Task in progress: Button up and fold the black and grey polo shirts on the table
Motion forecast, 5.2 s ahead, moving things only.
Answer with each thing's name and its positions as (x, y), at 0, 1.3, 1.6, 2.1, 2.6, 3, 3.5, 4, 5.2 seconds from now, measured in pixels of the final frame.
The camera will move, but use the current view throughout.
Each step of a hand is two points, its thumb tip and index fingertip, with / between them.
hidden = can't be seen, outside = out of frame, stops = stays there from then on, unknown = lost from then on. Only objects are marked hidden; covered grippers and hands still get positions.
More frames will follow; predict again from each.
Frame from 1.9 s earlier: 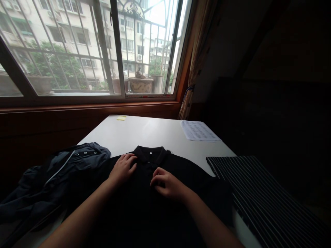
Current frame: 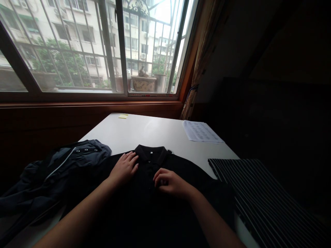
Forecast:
black polo shirt: (151, 198) (148, 199) (148, 200) (147, 199) (146, 201) stops
left hand: (138, 164)/(139, 156) (149, 190)/(150, 189) (149, 190)/(150, 189) (149, 189)/(151, 189) (149, 189)/(146, 191) (149, 190)/(143, 193) (150, 190)/(145, 192) (149, 190)/(146, 191) (149, 188)/(150, 187)

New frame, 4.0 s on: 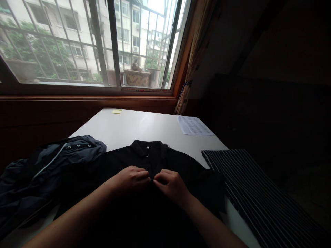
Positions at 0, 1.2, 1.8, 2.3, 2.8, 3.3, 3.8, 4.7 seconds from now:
left hand: (148, 182)/(144, 184) (147, 180)/(148, 180) (148, 180)/(149, 180) (148, 179)/(147, 177) (148, 179)/(146, 176) (147, 182)/(146, 178) (147, 183)/(147, 177) (147, 182)/(144, 179)
right hand: (155, 181)/(156, 183) (153, 181)/(151, 182) (153, 183)/(151, 182) (153, 184)/(151, 183) (153, 184)/(152, 181) (153, 185)/(152, 183) stops

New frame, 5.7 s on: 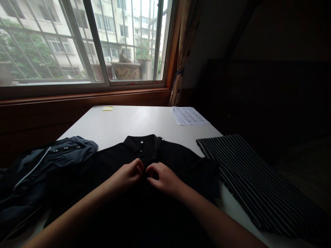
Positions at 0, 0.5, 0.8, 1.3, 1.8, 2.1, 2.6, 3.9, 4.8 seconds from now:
left hand: (140, 176)/(143, 172) (141, 179)/(139, 176) (141, 178)/(145, 177) (141, 179)/(143, 179) (142, 175)/(139, 179) (142, 176)/(139, 181) (142, 176)/(138, 181) (139, 177)/(146, 173) (141, 176)/(142, 174)
right hand: (149, 180)/(146, 173) (150, 177)/(144, 173) (152, 176)/(148, 175) (150, 176)/(150, 177) (151, 175)/(148, 176) (151, 174)/(147, 175) (150, 174)/(152, 171) (145, 174)/(144, 174) (145, 177)/(144, 174)

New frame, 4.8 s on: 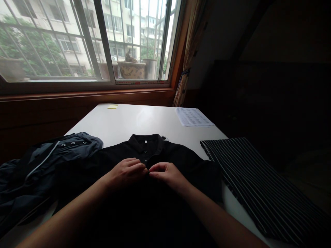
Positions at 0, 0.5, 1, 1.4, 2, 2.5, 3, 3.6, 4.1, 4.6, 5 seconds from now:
left hand: (145, 174)/(146, 172) (145, 175)/(148, 175) (146, 175)/(148, 174) (146, 175)/(148, 174) (145, 175)/(147, 174) (145, 175)/(148, 173) (145, 175)/(147, 175) (146, 175)/(146, 177) (144, 175)/(147, 176) (144, 176)/(142, 178) (142, 181)/(144, 182)

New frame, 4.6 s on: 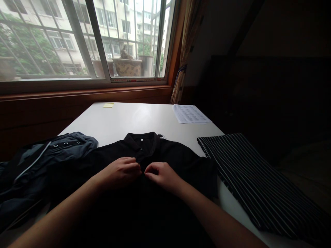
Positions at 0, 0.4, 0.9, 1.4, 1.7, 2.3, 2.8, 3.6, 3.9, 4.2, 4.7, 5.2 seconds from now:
left hand: (139, 174)/(137, 177) (137, 180)/(139, 181) (137, 173)/(134, 180) (138, 172)/(133, 179) (137, 171)/(136, 178) (138, 165)/(136, 172) (138, 165)/(133, 172) (137, 163)/(135, 169) (137, 162)/(135, 169) (137, 160)/(134, 166) (134, 157)/(135, 161) (135, 158)/(136, 162)

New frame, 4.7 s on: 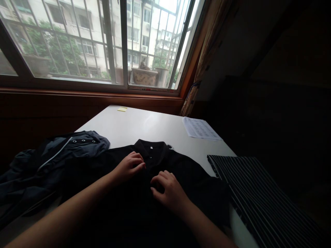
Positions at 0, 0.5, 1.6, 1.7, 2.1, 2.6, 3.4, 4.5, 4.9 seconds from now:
left hand: (145, 164)/(145, 169) (146, 165)/(145, 170) (146, 167)/(146, 171) (146, 167)/(146, 171) (146, 167)/(145, 171) (146, 167)/(145, 171) (143, 163)/(145, 162) (148, 171)/(150, 172) (149, 169)/(148, 172)
right hand: (154, 189)/(153, 185) (153, 188)/(152, 187) (151, 190)/(151, 185) (151, 189)/(151, 186) (151, 186)/(151, 185) (153, 185)/(152, 187) (157, 177)/(150, 165) (163, 173)/(157, 173) (162, 172)/(157, 172)

